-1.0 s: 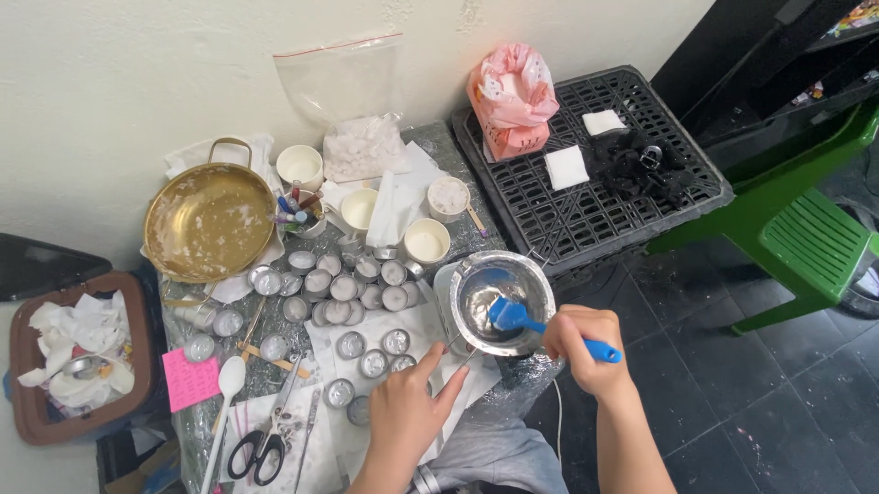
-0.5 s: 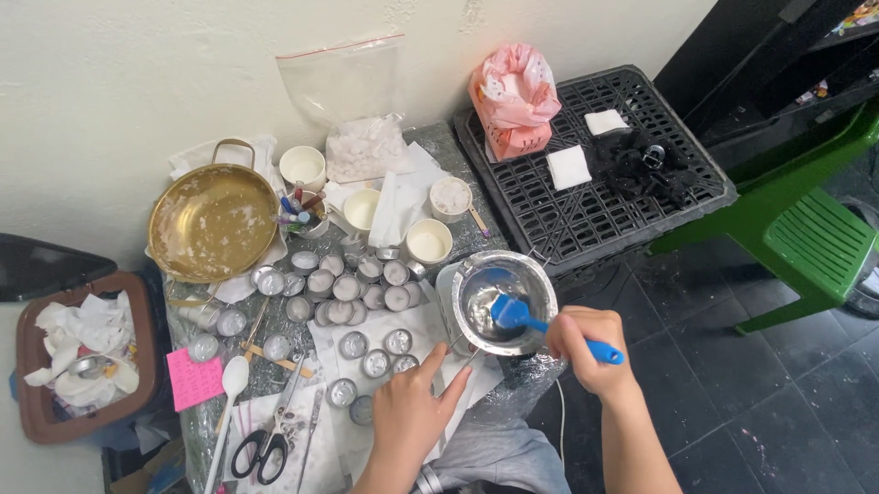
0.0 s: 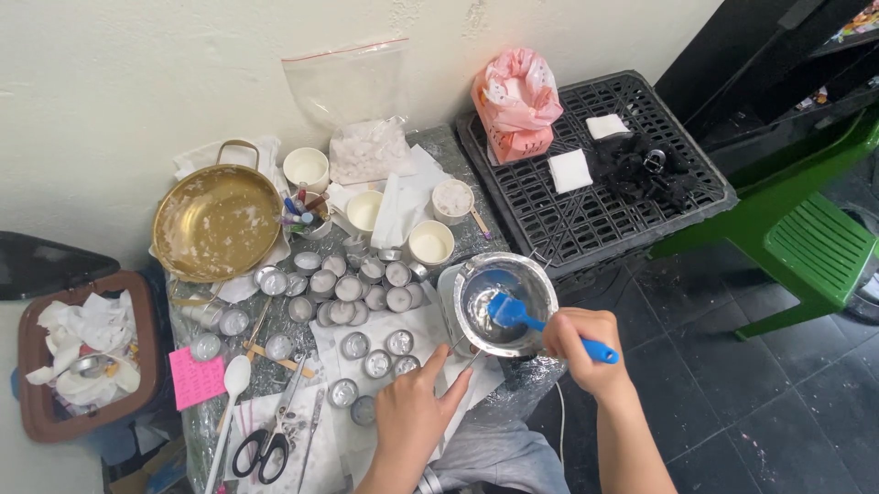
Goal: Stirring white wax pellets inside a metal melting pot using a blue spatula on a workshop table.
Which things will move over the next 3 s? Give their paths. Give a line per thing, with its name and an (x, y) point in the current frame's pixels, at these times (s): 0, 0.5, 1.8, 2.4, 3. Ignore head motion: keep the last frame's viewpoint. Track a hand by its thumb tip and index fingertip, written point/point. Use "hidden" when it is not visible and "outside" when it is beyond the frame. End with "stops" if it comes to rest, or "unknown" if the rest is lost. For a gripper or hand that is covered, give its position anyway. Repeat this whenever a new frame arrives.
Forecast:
blue spatula: (548, 329) (543, 326) (562, 300) (531, 274) (573, 292)
right hand: (558, 318)/(563, 351) (552, 319)/(556, 349) (561, 294)/(576, 291) (526, 281)/(531, 267) (578, 292)/(595, 285)

